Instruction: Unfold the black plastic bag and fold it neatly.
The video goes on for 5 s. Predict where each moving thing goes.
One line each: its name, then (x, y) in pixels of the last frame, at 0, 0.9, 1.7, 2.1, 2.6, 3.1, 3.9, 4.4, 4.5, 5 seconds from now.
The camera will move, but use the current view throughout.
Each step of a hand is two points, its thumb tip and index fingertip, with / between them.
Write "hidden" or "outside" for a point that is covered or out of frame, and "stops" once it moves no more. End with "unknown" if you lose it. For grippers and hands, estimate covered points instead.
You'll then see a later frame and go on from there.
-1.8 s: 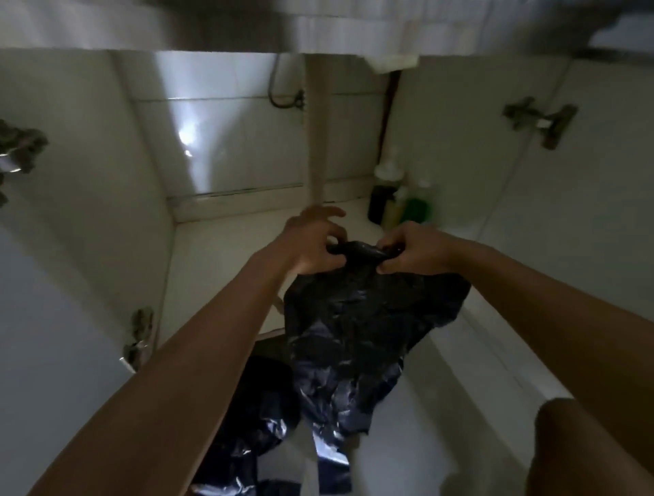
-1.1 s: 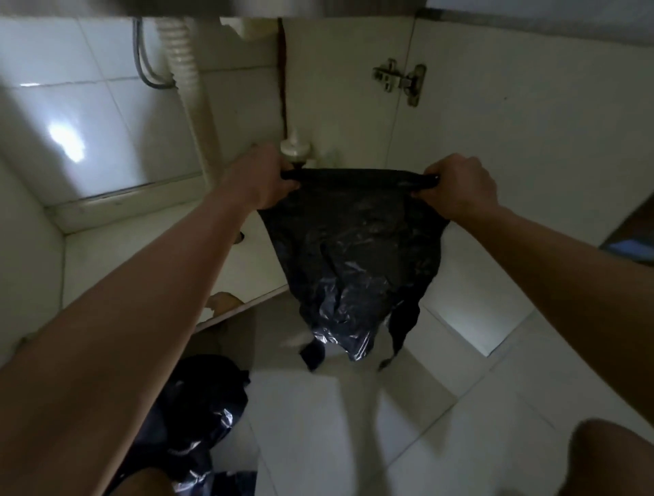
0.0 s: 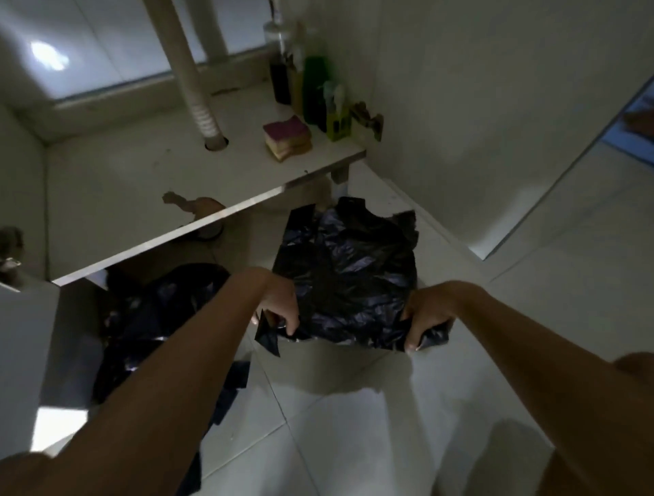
black plastic bag: (349, 278) (352, 358) (350, 371) (344, 325) stops
bunch of crumpled black plastic bags: (158, 332) (158, 332) (158, 332) (158, 332) (163, 368) (159, 367) (137, 374) (150, 374) (151, 372) (137, 372)
left hand: (293, 335)/(291, 328) (320, 429)/(317, 425) (309, 363)/(294, 328) (261, 329)/(262, 314) (165, 328)/(165, 313) (159, 332)/(143, 302) (132, 349)/(132, 336) (183, 321)/(180, 298) (180, 310)/(176, 303) (154, 292)/(157, 294)
right hand: (407, 351)/(405, 336) (397, 436)/(409, 429) (391, 352)/(390, 321) (321, 336)/(320, 324) (242, 377)/(226, 367) (246, 369)/(230, 368) (213, 285)/(221, 292) (205, 326)/(213, 333) (202, 322)/(212, 329) (198, 320)/(201, 319)

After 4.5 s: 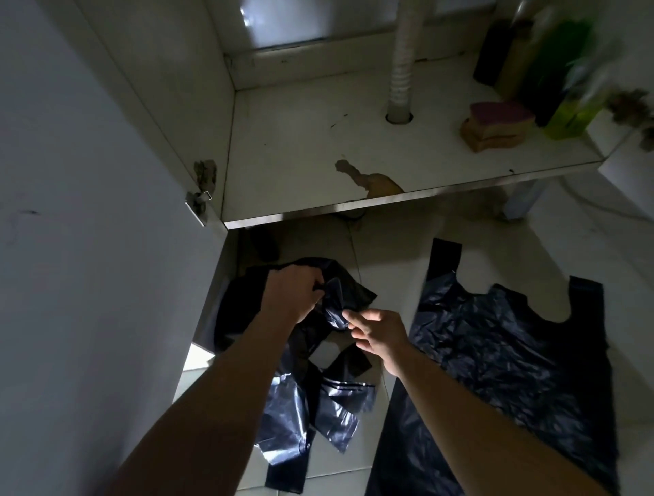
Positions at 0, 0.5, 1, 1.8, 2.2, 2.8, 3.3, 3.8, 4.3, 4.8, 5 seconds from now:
black plastic bag: hidden hidden hidden (301, 302) (286, 247) (462, 111) outside outside outside outside outside
bunch of crumpled black plastic bags: (298, 353) (290, 349) (292, 353) (292, 379) (291, 383) (425, 349) stops
left hand: (324, 289)/(321, 279) (308, 262)/(307, 264) (319, 288)/(321, 278) (288, 229)/(296, 227) (261, 139)/(271, 128) outside unknown
right hand: (344, 311)/(349, 320) (340, 306)/(342, 306) (340, 303)/(339, 305) (345, 312)/(347, 317) (337, 327)/(346, 322) (619, 35)/outside outside outside outside outside unknown

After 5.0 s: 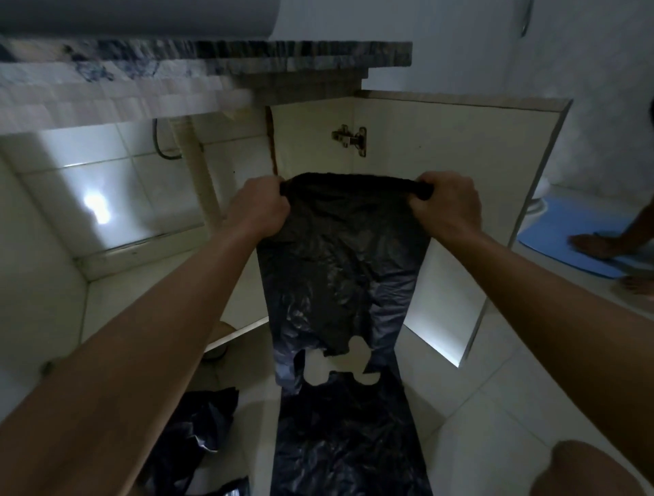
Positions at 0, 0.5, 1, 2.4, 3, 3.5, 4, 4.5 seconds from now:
black plastic bag: (342, 268) (362, 348) (350, 432) (341, 478) (342, 473) (342, 469) (344, 468) (335, 473)
left hand: (276, 192)/(280, 194) (283, 354)/(289, 353) (285, 461)/(290, 460) (313, 479)/(293, 446) (317, 456)/(293, 429) (319, 421)/(300, 398) (315, 399)/(298, 379) (321, 453)/(310, 426)
right hand: (411, 193)/(409, 187) (437, 369)/(430, 362) (437, 493)/(433, 478) (367, 494)/(369, 453) (364, 487)/(376, 441) (366, 432)/(378, 406) (370, 396)/(386, 376) (353, 457)/(360, 424)

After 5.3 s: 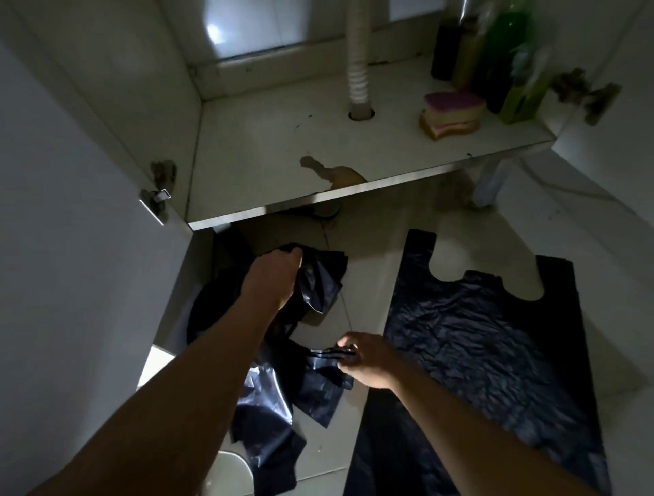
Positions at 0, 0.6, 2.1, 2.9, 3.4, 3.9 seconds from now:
black plastic bag: hidden (257, 330) (438, 92) (605, 31) (619, 57) outside
bunch of crumpled black plastic bags: (276, 353) (248, 396) (287, 346) stops
left hand: (289, 272)/(295, 261) (246, 252)/(260, 249) outside outside outside outside
right hand: (340, 361)/(339, 345) (318, 274)/(326, 273) outside outside outside outside

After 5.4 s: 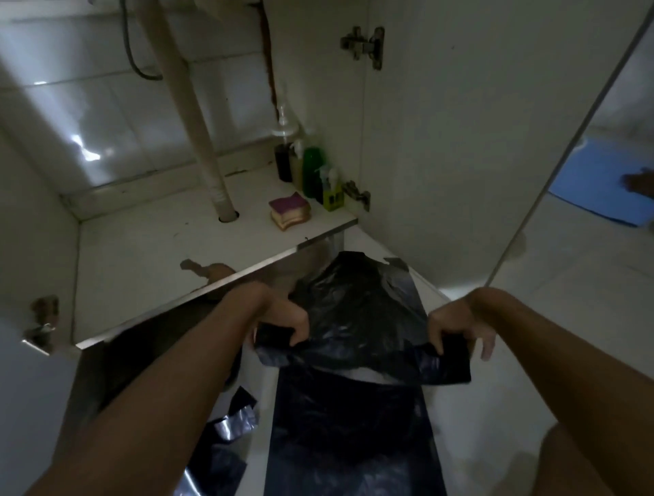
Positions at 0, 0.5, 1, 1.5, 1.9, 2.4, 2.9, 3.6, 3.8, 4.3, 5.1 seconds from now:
black plastic bag: (360, 322) (351, 377) (347, 393) (350, 404) (350, 422) (348, 421) (297, 409) stops
black plastic bag: hidden hidden hidden hidden hidden hidden hidden (186, 431) (183, 417) (147, 360) (149, 249)
bunch of crumpled black plastic bags: (209, 435) (209, 435) (209, 435) (209, 435) (209, 435) (209, 435) (209, 435) (143, 443) (169, 465) (138, 461) (162, 396)
left hand: (294, 354)/(290, 358) (299, 418)/(299, 414) (298, 439)/(298, 430) (297, 487)/(287, 486) (329, 419)/(315, 403) (324, 437)/(312, 393) (238, 413)/(241, 401) (222, 387)/(223, 376) (197, 348)/(196, 336) (99, 292)/(108, 290) (38, 138)/(62, 147)
right hand: (445, 360)/(437, 357) (427, 427)/(423, 424) (426, 451)/(423, 442) (432, 492)/(433, 481) (379, 418)/(377, 412) (360, 446)/(360, 400) (272, 405)/(266, 404) (255, 445)/(259, 445) (246, 458)/(246, 454) (200, 452)/(209, 452) (211, 263)/(221, 256)

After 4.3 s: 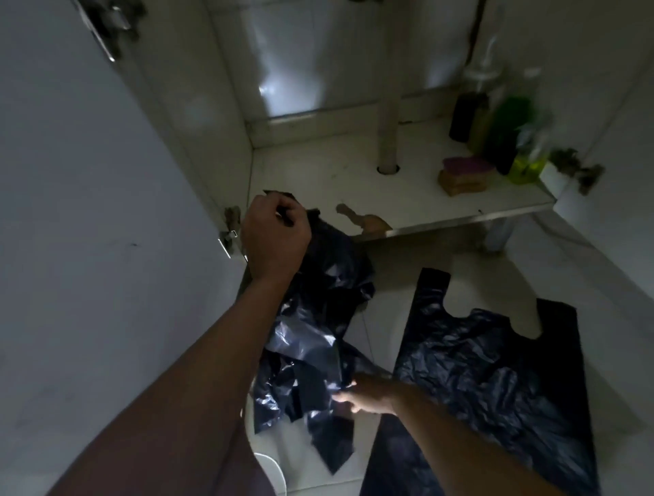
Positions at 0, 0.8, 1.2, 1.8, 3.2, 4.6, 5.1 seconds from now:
black plastic bag: (317, 291) (357, 176) (527, 206) (534, 203) (590, 259) (537, 381) (507, 408)
bunch of crumpled black plastic bags: (307, 389) (328, 335) stops
left hand: (291, 212)/(298, 212) (315, 12)/(331, 28) (491, 134)/(462, 63) (537, 132)/(541, 123) (528, 83)/(499, 68) (448, 380)/(449, 383) (420, 428)/(407, 412)
right hand: (332, 395)/(335, 396) (397, 210)/(407, 205) (473, 151)/(480, 145) (619, 103)/(627, 92) outside outside/(649, 492) outside

